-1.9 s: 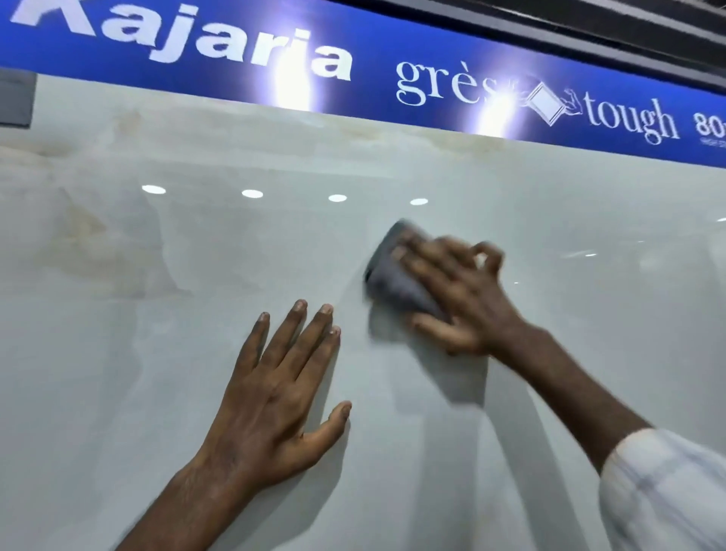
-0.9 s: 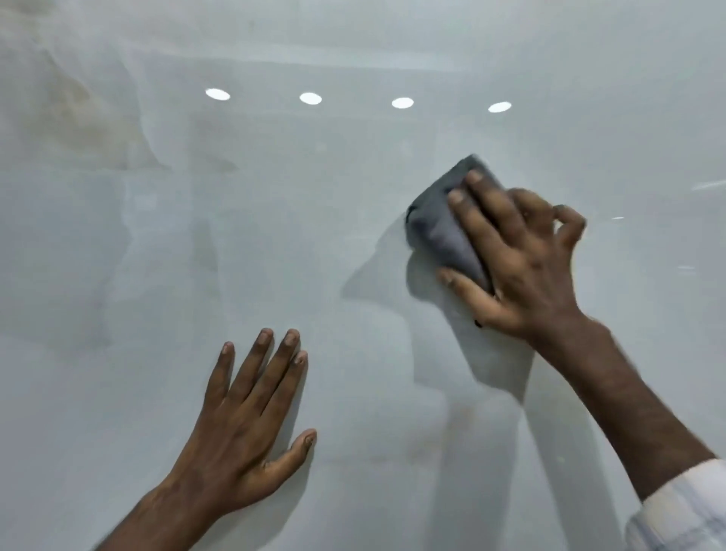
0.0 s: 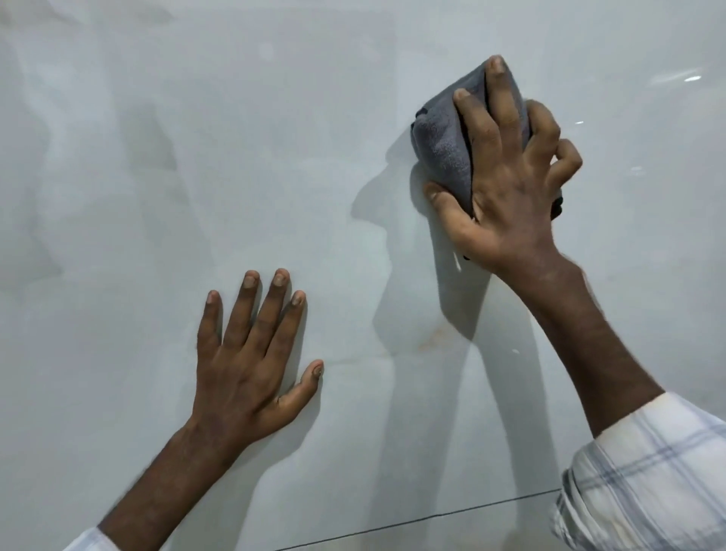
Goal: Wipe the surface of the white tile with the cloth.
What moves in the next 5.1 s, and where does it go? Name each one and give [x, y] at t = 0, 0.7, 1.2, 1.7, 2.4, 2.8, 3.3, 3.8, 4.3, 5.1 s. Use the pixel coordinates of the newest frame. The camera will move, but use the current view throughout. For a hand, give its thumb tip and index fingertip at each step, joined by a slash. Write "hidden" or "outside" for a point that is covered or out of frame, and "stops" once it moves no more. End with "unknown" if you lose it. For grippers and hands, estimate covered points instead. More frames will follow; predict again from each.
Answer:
folded grey cloth: [467, 139] [433, 303] [388, 394] [360, 486] [341, 500] [453, 469] [520, 467] [402, 440] [358, 327] [427, 123]
left hand: [310, 349]/[289, 286] [308, 381]/[300, 320] [302, 438]/[293, 380] [299, 435]/[291, 383] [299, 438]/[289, 384] [300, 436]/[291, 383] [300, 438]/[290, 385] [300, 438]/[291, 387] [280, 425]/[277, 371] [244, 269]/[215, 183]
right hand: [437, 190]/[469, 95] [432, 335]/[420, 279] [407, 401]/[388, 352] [368, 509]/[339, 465] [354, 526]/[336, 475] [396, 485]/[449, 444] [491, 458]/[555, 437] [369, 455]/[411, 407] [347, 370]/[360, 302] [404, 170]/[434, 68]

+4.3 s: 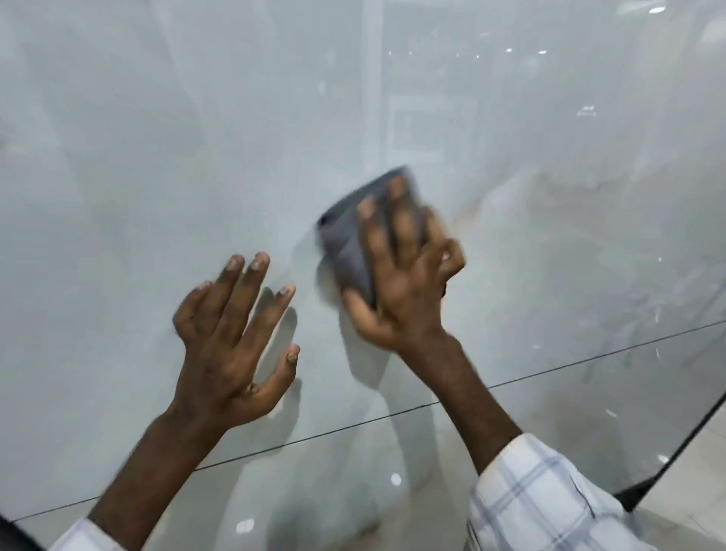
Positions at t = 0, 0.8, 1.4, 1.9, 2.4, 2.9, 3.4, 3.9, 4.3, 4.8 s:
folded grey cloth: [365, 229] outside outside outside outside hidden outside outside outside [181, 89]
left hand: [289, 328]/[283, 274] [244, 154]/[203, 31] outside outside outside outside outside [111, 63]/outside [137, 164]/[69, 35] [144, 255]/[91, 152]
right hand: [351, 275]/[369, 202] [427, 42]/outside outside outside unknown

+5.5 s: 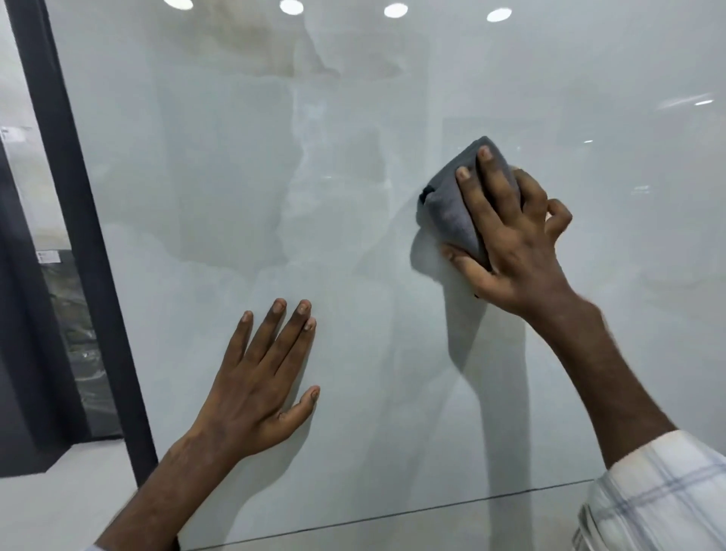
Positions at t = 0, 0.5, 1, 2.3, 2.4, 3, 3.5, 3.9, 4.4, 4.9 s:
folded grey cloth: [465, 202] [441, 209] [436, 212] [451, 293] [381, 346] [370, 417] [370, 441] [365, 454] [440, 467] [493, 469]
left hand: [311, 375]/[304, 311] [316, 368]/[301, 312] [314, 367]/[299, 312] [314, 369]/[299, 314] [313, 369]/[299, 314] [307, 417]/[300, 359] [310, 424]/[302, 369] [310, 423]/[304, 370] [306, 427]/[307, 377] [310, 430]/[301, 379]
right hand: [447, 247]/[467, 168] [416, 254]/[438, 163] [423, 245]/[431, 182] [424, 313]/[460, 269] [374, 387]/[374, 343] [387, 428]/[374, 391] [377, 467]/[359, 428] [336, 486]/[359, 433] [397, 469]/[451, 444] [462, 482]/[509, 446]

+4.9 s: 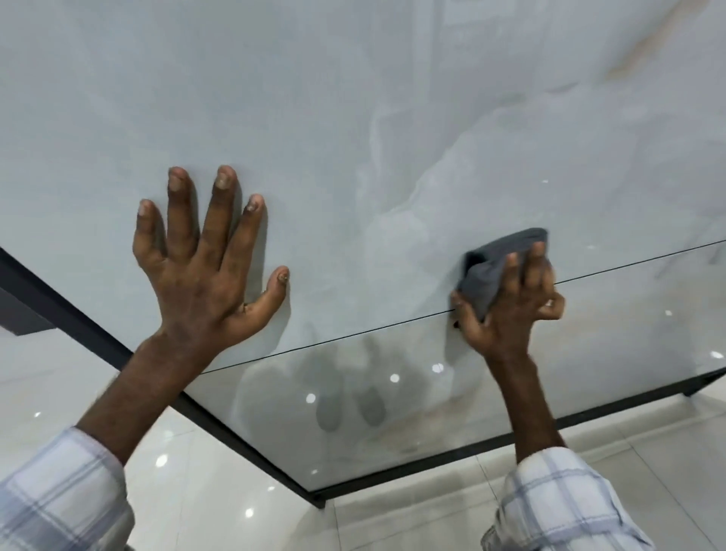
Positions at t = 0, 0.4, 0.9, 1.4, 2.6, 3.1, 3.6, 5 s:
folded grey cloth: [497, 270] [431, 285] [369, 264] [335, 238] outside outside hidden hidden
left hand: [271, 252]/[235, 183] [275, 252]/[241, 183] [152, 268]/[101, 197] [113, 255]/[35, 188] outside unknown
right hand: [459, 287]/[520, 244] [391, 292]/[455, 263] [340, 282]/[376, 231] [306, 255]/[350, 195] [260, 40]/outside unknown

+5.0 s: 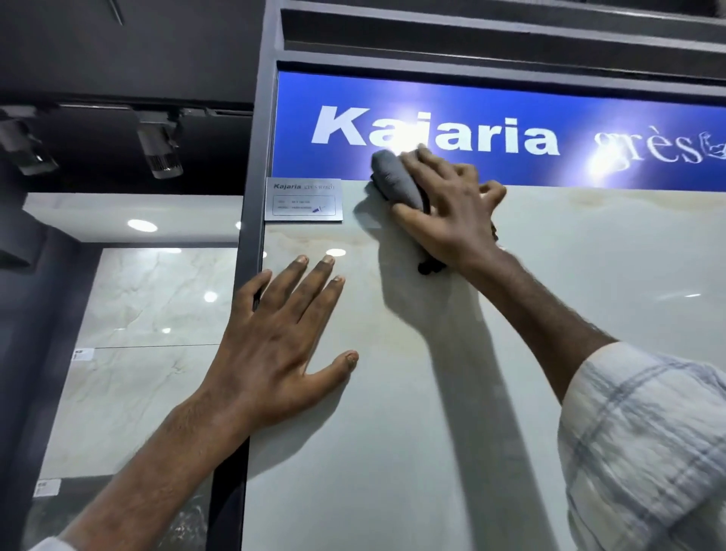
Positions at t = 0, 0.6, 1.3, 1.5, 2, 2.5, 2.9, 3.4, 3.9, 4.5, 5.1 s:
folded grey cloth: [399, 187] [386, 187] [403, 212] [363, 283] [393, 350] [452, 447] outside outside outside outside outside
left hand: [348, 348]/[328, 279] [335, 359]/[322, 289] [310, 394]/[293, 321] [306, 416]/[287, 339] [280, 528]/[261, 434] outside/[246, 544] outside outside outside outside outside
right hand: [397, 204]/[404, 154] [381, 207]/[390, 150] [393, 241]/[405, 179] [381, 314]/[366, 241] [397, 394]/[392, 311] [421, 525]/[441, 433] outside outside outside outside outside

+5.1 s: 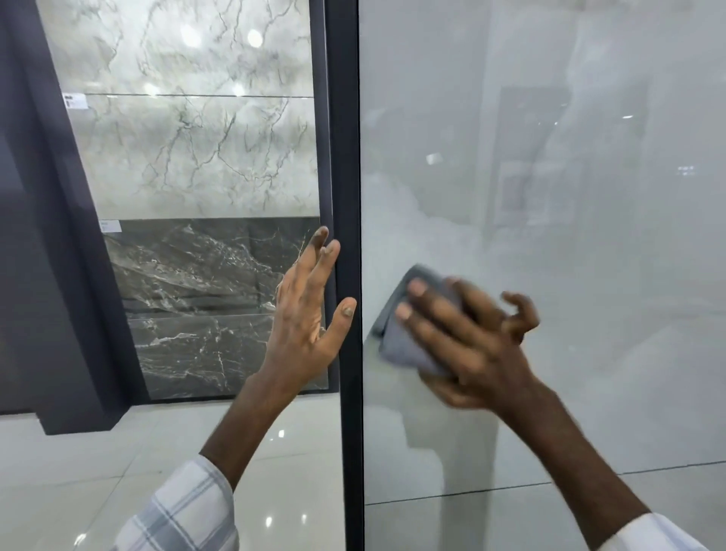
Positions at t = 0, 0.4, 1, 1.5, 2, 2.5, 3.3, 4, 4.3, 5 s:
folded grey cloth: [415, 320] [421, 228] [376, 59] outside outside [406, 74] [504, 326] [444, 472] [432, 508] [376, 529]
left hand: [354, 296]/[329, 240] [371, 321]/[333, 252] [385, 303]/[347, 209] [393, 225]/[363, 125] [389, 222]/[359, 129] [377, 290]/[351, 214] [378, 412]/[359, 347] [370, 538]/[353, 494] outside/[355, 545] outside
right hand: [432, 330]/[425, 275] [428, 251]/[428, 173] [392, 89]/outside outside outside [388, 128]/[409, 15] [480, 351]/[513, 303] [428, 491]/[441, 465] [414, 525]/[433, 491] [383, 539]/[386, 511]

